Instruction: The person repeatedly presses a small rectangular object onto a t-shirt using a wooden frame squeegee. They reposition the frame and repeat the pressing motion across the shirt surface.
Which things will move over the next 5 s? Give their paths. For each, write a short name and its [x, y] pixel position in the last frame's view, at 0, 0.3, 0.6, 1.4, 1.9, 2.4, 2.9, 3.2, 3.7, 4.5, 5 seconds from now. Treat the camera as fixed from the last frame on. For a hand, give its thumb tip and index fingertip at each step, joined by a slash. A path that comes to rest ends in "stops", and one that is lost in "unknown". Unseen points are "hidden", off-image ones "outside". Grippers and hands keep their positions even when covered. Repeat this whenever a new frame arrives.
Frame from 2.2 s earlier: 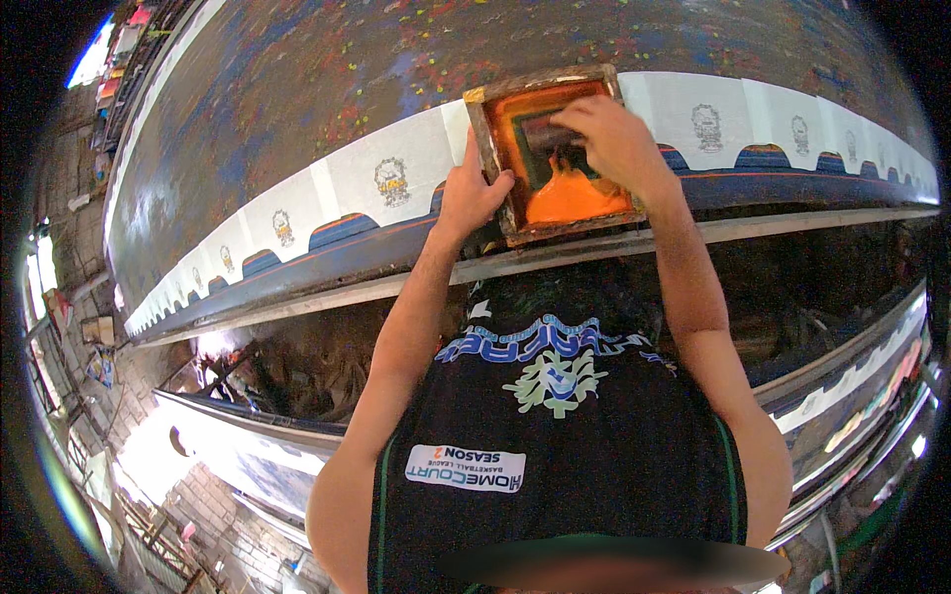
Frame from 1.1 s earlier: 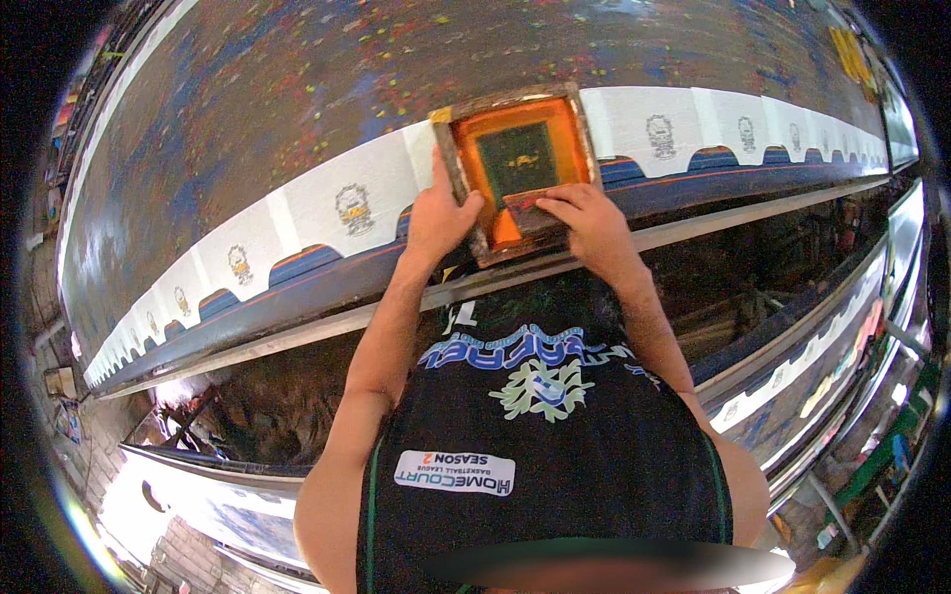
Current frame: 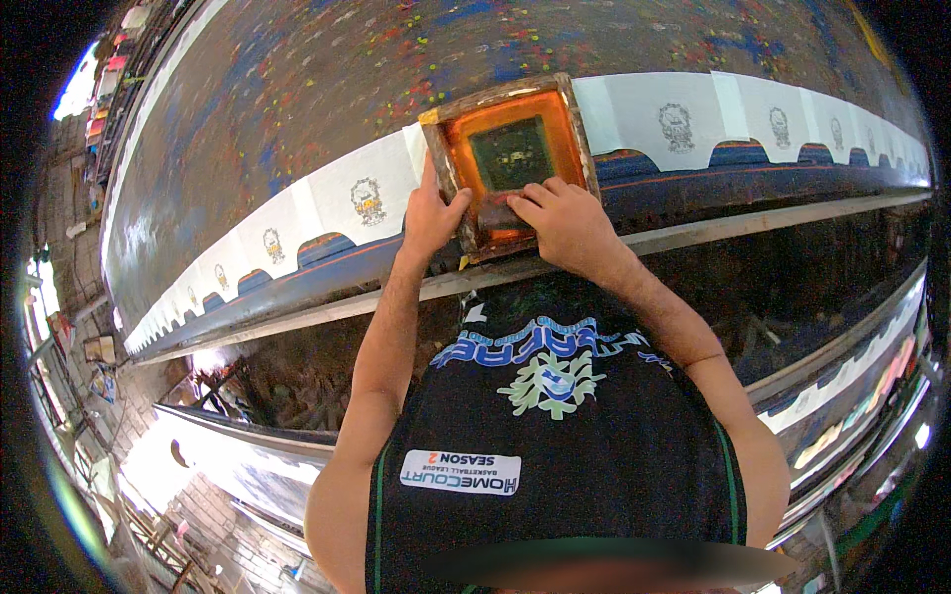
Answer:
wooden screen printing frame with orange ink: [511, 168] [514, 170] [517, 169] [525, 168] [522, 168] [638, 143] [644, 142] [643, 145] [654, 146] [674, 140] [678, 135]
small rectangular squeegee: [508, 208] [508, 159] [504, 152] [519, 130] [532, 210] [656, 184] [671, 172] [669, 158] [670, 183] [686, 166] [696, 174]
left hand: [467, 193]/[427, 148] [467, 191]/[422, 145] [468, 192]/[426, 147] [481, 189]/[434, 141] [482, 190]/[433, 141] [594, 164]/[544, 107] [610, 163]/[562, 113] [606, 167]/[564, 116] [616, 164]/[566, 112] [634, 163]/[579, 115] [638, 158]/[589, 101]
right hand: [540, 227]/[517, 200] [539, 164]/[513, 147] [535, 156]/[506, 140] [550, 140]/[523, 118] [570, 219]/[538, 196] [685, 200]/[663, 174] [697, 197]/[682, 169] [696, 167]/[675, 145] [696, 185]/[672, 166] [722, 178]/[693, 152] [722, 192]/[706, 167]

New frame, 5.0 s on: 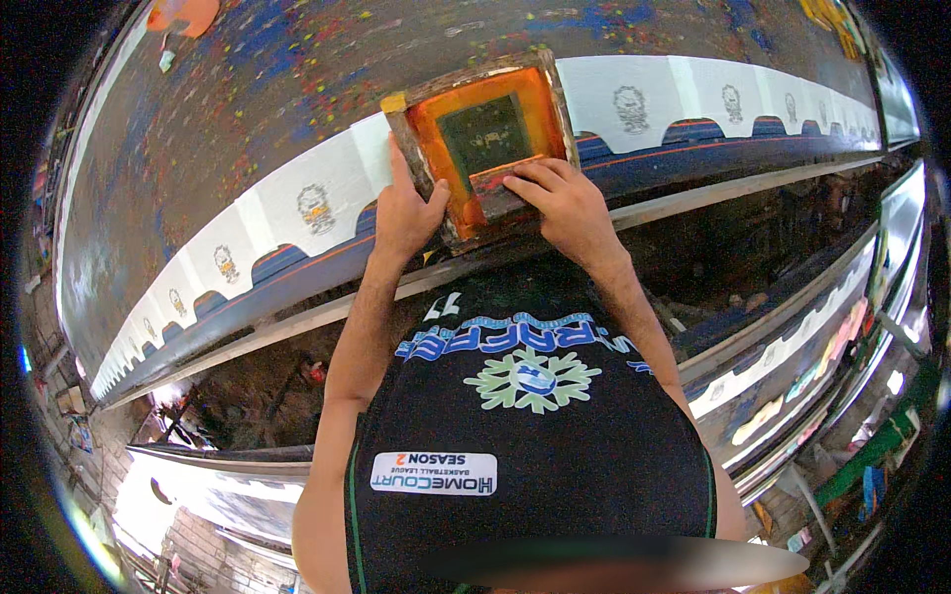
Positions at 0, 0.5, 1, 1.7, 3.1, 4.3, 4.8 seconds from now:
wooden screen printing frame with orange ink: [483, 148] [611, 121] [605, 123] [604, 122] [618, 125] [694, 111] [694, 111]
small rectangular squeegee: [504, 189] [633, 157] [628, 158] [621, 124] [638, 157] [726, 138] [715, 100]
left hand: [444, 181]/[386, 134] [565, 146]/[513, 92] [558, 149]/[515, 99] [568, 145]/[519, 92] [582, 142]/[528, 95] [671, 126]/[645, 77] [675, 125]/[639, 79]
right hand: [541, 202]/[514, 179] [657, 173]/[638, 150] [651, 179]/[633, 152] [648, 130]/[626, 111] [672, 173]/[647, 148] [737, 159]/[732, 134] [726, 114]/[719, 97]

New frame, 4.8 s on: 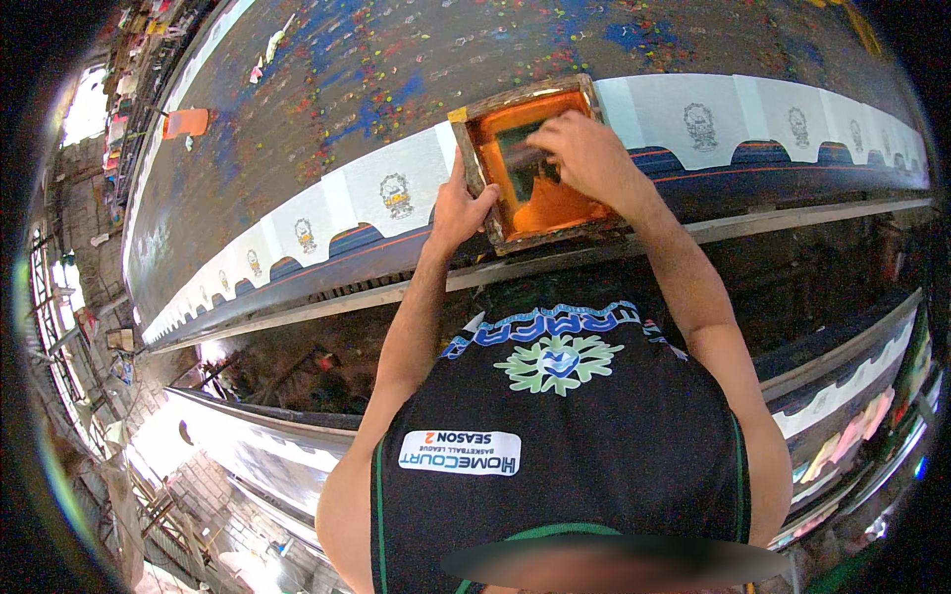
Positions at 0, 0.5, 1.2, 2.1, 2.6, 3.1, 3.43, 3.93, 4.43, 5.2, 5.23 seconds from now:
wooden screen printing frame with orange ink: [538, 162] [539, 162] [546, 165] [673, 137] [665, 136] [671, 139] [672, 140] [684, 140] [684, 140] [780, 134] [780, 134]
small rectangular squeegee: [530, 148] [539, 211] [560, 193] [693, 176] [692, 166] [684, 130] [686, 144] [689, 106] [707, 176] [798, 170] [800, 170]
left hand: [494, 187]/[457, 144] [497, 188]/[457, 145] [510, 191]/[466, 145] [628, 161]/[579, 104] [632, 158]/[599, 102] [637, 159]/[593, 106] [638, 159]/[595, 105] [646, 157]/[600, 103] [649, 156]/[605, 101] [742, 149]/[712, 93] [742, 150]/[714, 96]
right hand: [555, 162]/[536, 143] [573, 214]/[542, 199] [600, 202]/[567, 180] [720, 194]/[701, 171] [716, 193]/[700, 162] [704, 139]/[685, 121] [709, 149]/[687, 131] [709, 114]/[691, 92] [734, 190]/[713, 168] [814, 182]/[801, 163] [815, 182]/[804, 163]

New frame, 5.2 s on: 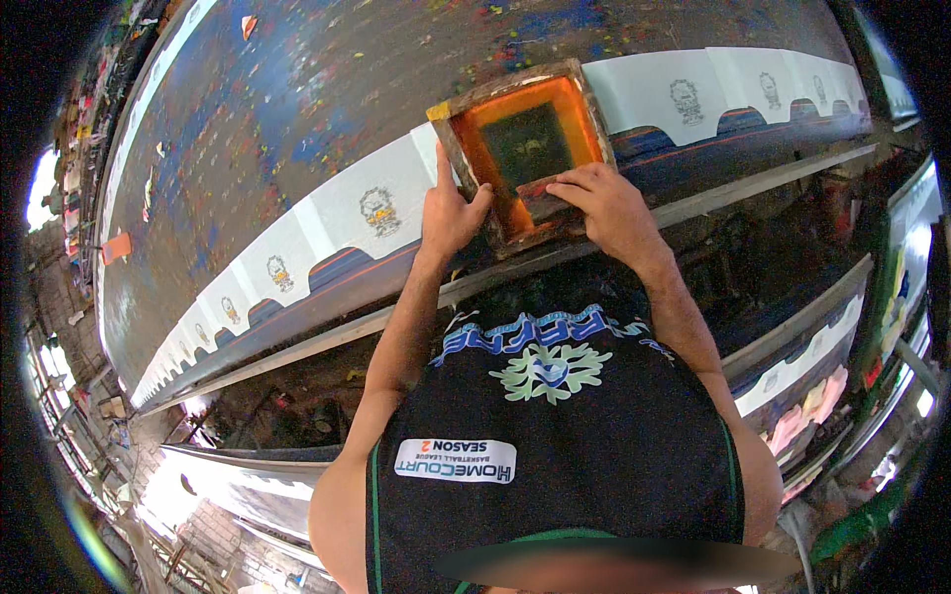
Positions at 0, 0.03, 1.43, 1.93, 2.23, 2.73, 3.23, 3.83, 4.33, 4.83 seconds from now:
wooden screen printing frame with orange ink: [523, 156] [526, 155] [531, 158] [527, 160] [534, 160] [537, 150] [681, 106] stops
small rectangular squeegee: [545, 198] [548, 196] [519, 117] [538, 168] [541, 123] [564, 193] [686, 150] [686, 141] [677, 151] [678, 154]
left hand: [482, 190]/[431, 144] [485, 190]/[437, 143] [486, 186]/[436, 140] [499, 185]/[443, 142] [500, 186]/[444, 143] [494, 187]/[438, 140] [618, 137]/[571, 85] [619, 138]/[580, 86] [628, 136]/[580, 87] [611, 134]/[573, 90]
right hand: [579, 204]/[551, 186] [584, 203]/[556, 184] [543, 118]/[522, 102] [578, 171]/[545, 156] [573, 130]/[541, 110] [605, 202]/[570, 181] [713, 165]/[692, 143] [705, 162]/[689, 134] [699, 170]/[683, 143] [701, 164]/[681, 144]

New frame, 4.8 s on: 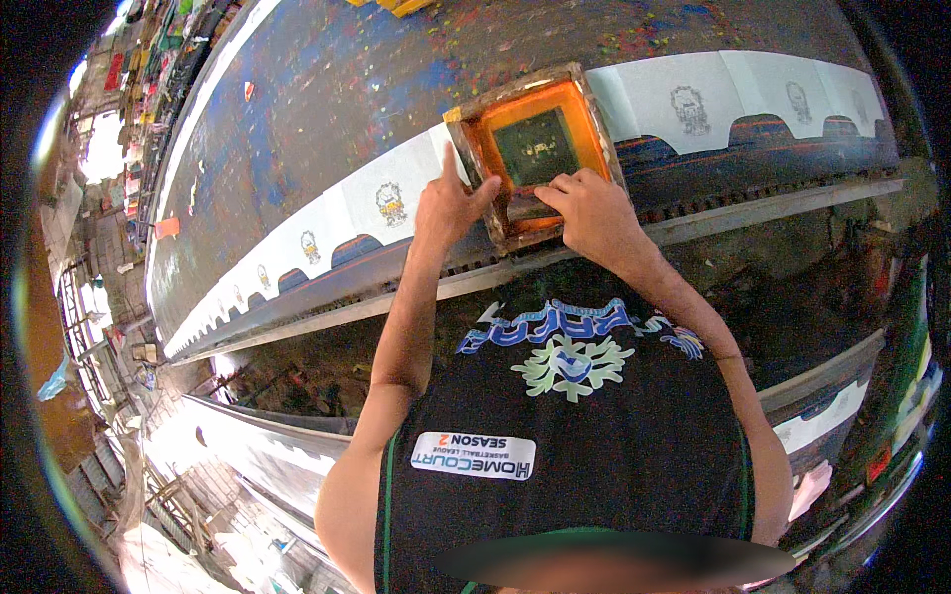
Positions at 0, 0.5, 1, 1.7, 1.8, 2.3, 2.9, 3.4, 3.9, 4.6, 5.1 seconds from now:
wooden screen printing frame with orange ink: [536, 156] [537, 157] [537, 157] [537, 157] [537, 157] [537, 157] [535, 161] [536, 162] [534, 158] [688, 120] [680, 124]
small rectangular squeegee: [535, 203] [535, 204] [537, 203] [545, 202] [546, 205] [530, 123] [547, 168] [562, 163] [569, 200] [706, 166] [685, 163]
left hand: [481, 186]/[448, 147] [505, 171]/[530, 158] [454, 131]/[481, 116] [424, 141]/[419, 135] [444, 157]/[433, 162] [469, 184]/[464, 185] [508, 183]/[465, 151] [515, 184]/[464, 149] [508, 190]/[459, 148] [634, 153]/[584, 101] [630, 154]/[584, 104]
right hand: [568, 212]/[543, 191] [570, 212]/[544, 190] [572, 210]/[545, 189] [582, 212]/[550, 190] [577, 215]/[548, 191] [552, 126]/[532, 108] [588, 172]/[555, 157] [599, 169]/[569, 152] [612, 212]/[575, 187] [735, 183]/[712, 160] [712, 180]/[692, 157]

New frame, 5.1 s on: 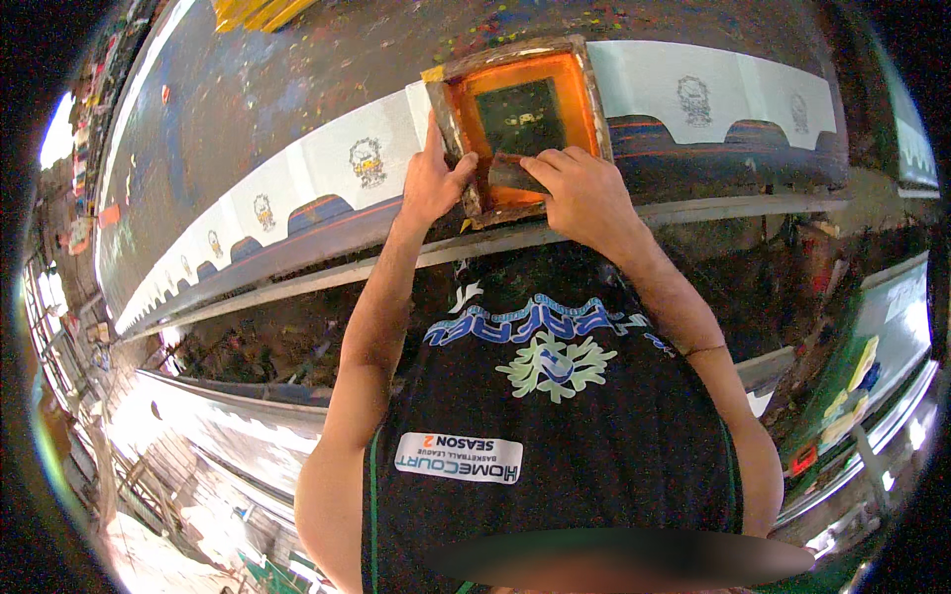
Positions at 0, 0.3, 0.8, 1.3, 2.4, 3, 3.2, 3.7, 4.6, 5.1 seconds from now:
wooden screen printing frame with orange ink: [517, 129] [521, 132] [521, 133] [523, 130] [675, 105] [684, 111] stops
small rectangular squeegee: [517, 172] [516, 115] [531, 180] [534, 106] [680, 152] [693, 157] [694, 156] [689, 128] [693, 78] [700, 154]
left hand: [472, 157]/[429, 107] [477, 159]/[431, 110] [488, 155]/[438, 105] [493, 157]/[441, 108] [616, 129]/[564, 65] [622, 134]/[576, 72] [620, 136]/[573, 78] [634, 137]/[586, 78] [648, 137]/[596, 77] [645, 136]/[594, 81]
right hand: [549, 190]/[528, 165] [546, 122]/[525, 103] [574, 183]/[534, 173] [573, 112]/[541, 92] [708, 172]/[689, 146] [714, 175]/[697, 149] [715, 174]/[699, 146] [710, 138]/[695, 116] [722, 92]/[698, 67] [729, 178]/[711, 148]

